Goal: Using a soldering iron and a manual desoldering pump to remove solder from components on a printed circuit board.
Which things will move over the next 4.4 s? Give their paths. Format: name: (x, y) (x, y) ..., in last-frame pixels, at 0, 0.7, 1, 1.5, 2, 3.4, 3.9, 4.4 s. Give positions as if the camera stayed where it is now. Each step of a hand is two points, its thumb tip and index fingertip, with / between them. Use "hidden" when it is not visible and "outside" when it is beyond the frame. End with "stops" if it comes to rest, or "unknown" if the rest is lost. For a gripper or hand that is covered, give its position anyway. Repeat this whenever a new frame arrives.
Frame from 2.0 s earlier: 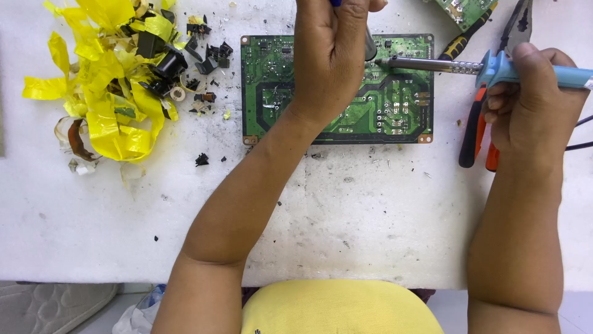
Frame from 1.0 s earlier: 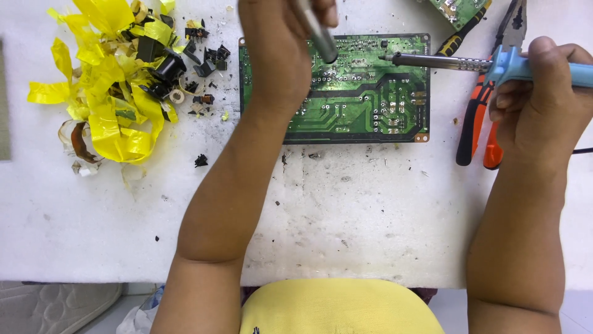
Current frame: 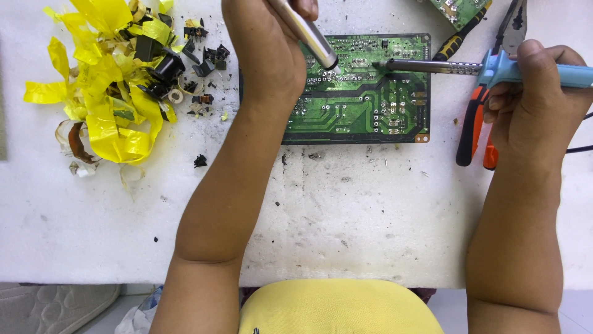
light blue soldering iron: (497, 70) (492, 71) (492, 72) (492, 75) (492, 75) (498, 69) (497, 68) (496, 56)
blue and silver desoldering pump: (304, 26) (338, 22) (342, 22) (344, 28) (344, 30) (278, 25) (296, 25) (311, 25)
right hand: (528, 45)/(524, 71) (517, 47)/(521, 76) (514, 49)/(521, 77) (511, 56)/(519, 79) (511, 57)/(516, 79) (527, 50)/(528, 74) (525, 46)/(524, 69) (520, 33)/(517, 51)

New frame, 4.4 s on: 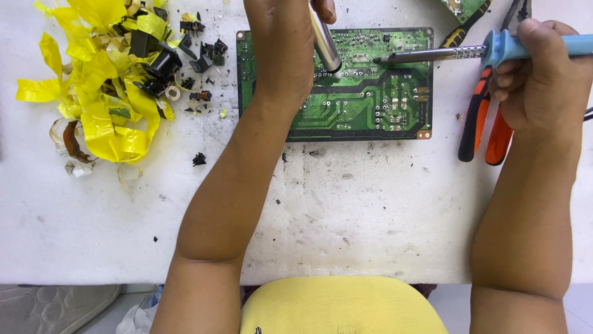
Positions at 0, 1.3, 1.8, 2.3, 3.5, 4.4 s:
light blue soldering iron: (499, 49) (493, 13) (560, 26) (516, 50) (494, 43) (483, 65)
blue and silver desoldering pump: (312, 19) (342, 18) (357, 14) (297, 22) (316, 10) (343, 16)
left hand: outside/(322, 2) outside (371, 3)/outside outside outside outside
right hand: (524, 25)/(520, 44) outside/(510, 9) outside/(573, 17) (554, 23)/(546, 45) (516, 19)/(513, 32) (499, 51)/(506, 44)

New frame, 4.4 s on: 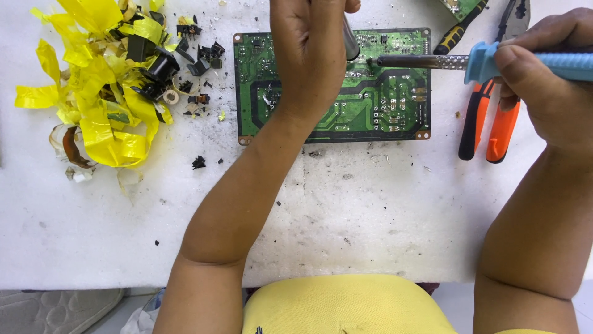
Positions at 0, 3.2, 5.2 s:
light blue soldering iron: (484, 63) (470, 92) hidden
blue and silver desoldering pump: (341, 17) hidden (386, 66)
green circuit board with black border: (333, 87) (333, 87) (341, 96)
right hand: (500, 48)/(506, 41) (474, 104)/(492, 81) unknown

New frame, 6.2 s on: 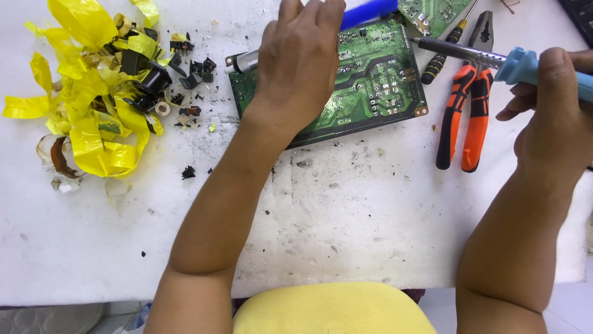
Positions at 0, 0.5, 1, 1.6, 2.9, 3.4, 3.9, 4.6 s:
light blue soldering iron: (517, 67) (543, 69) (510, 73) (510, 72) (478, 98) (471, 104) (481, 100) (481, 100)
blue and silver desoldering pump: (313, 35) (320, 51) (337, 38) (368, 14) (372, 17) stops
left hand: (332, 41)/(340, 15) (341, 67)/(347, 57) outside/(328, 28) outside outside outside outside outside
right hand: (557, 55)/(548, 60) (589, 55)/(575, 63) (548, 51)/(546, 77) (550, 48)/(544, 73) (488, 94)/(512, 98) (475, 101)/(500, 101) (483, 103)/(509, 98) (483, 103)/(509, 97)

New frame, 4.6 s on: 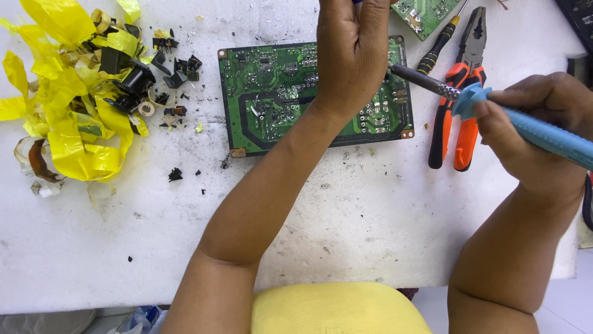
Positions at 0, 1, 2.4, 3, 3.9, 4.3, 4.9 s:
light blue soldering iron: (473, 101) (511, 71) (489, 82) (494, 78) (477, 89) (477, 88) (471, 89)
blue and silver desoldering pump: (364, 16) hidden hidden (350, 7) (359, 9) (359, 11) (365, 1)
left hand: outside outside/(378, 22) outside/(345, 29) outside/(357, 32) outside/(373, 28) outside/(371, 27) outside
right hand: (474, 104)/(500, 98) (547, 56)/(544, 75) (510, 72)/(526, 78) (518, 67)/(531, 77) (491, 82)/(514, 91) (493, 83)/(516, 87) (477, 83)/(497, 90)

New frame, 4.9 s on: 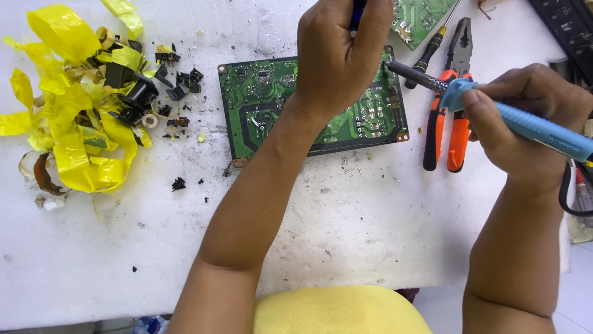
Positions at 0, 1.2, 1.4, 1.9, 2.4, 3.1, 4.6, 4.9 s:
light blue soldering iron: (460, 96) (458, 105) (458, 103) (461, 103) (462, 103) (534, 77) (443, 88) (423, 94)
blue and silver desoldering pump: (359, 19) (350, 14) hidden hidden hidden hidden (271, 47) (313, 70)
left hand: (386, 0)/(385, 16) outside/(386, 1) outside/(390, 6) outside/(389, 21) outside/(383, 23) outside/(414, 2) (221, 6)/(266, 14) (295, 56)/(318, 10)
right hand: (464, 89)/(484, 96) (462, 101)/(485, 111) (467, 100)/(486, 110) (466, 100)/(484, 110) (470, 98)/(486, 108) (572, 72)/(555, 83) (438, 108)/(451, 89) (393, 140)/(424, 106)

